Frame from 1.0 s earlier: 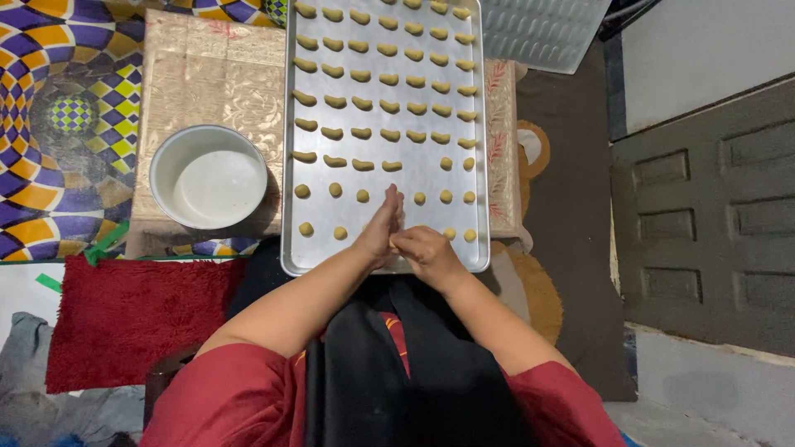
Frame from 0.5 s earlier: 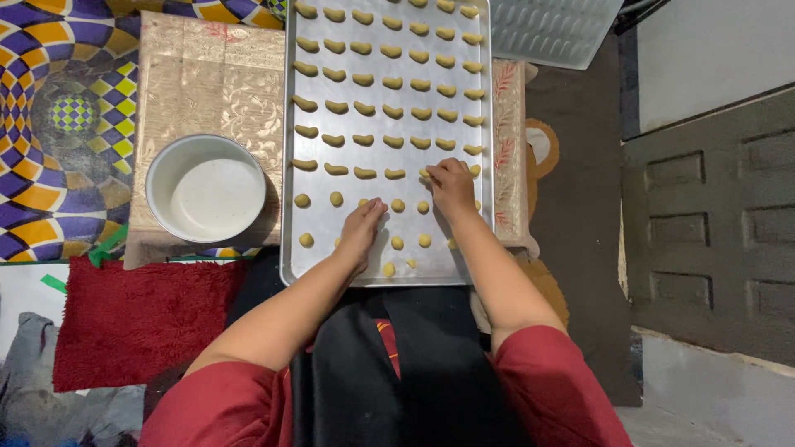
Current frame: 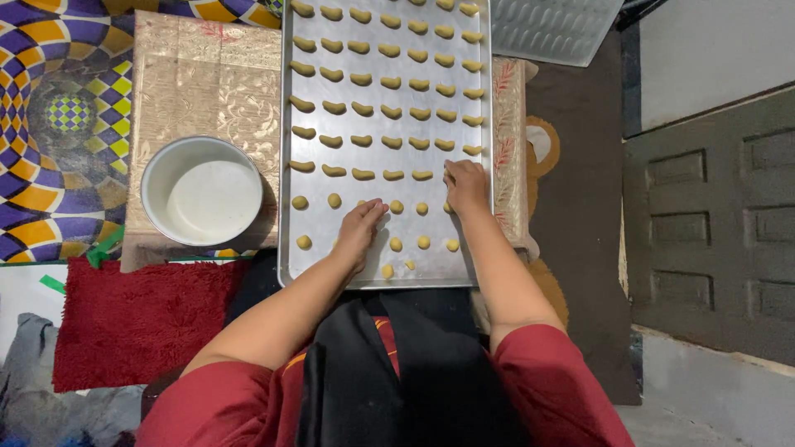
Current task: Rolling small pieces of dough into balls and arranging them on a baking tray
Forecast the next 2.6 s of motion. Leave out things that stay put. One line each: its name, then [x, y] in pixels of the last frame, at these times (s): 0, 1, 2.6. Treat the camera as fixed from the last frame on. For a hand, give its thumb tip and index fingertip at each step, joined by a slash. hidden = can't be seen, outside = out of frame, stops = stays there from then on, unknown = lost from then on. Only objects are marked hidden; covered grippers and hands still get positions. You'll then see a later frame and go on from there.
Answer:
left hand: [379, 202]/[378, 200] [367, 213]/[424, 227] [342, 219]/[403, 231]
right hand: [443, 179]/[445, 164] [363, 260]/[402, 203] [342, 298]/[373, 229]

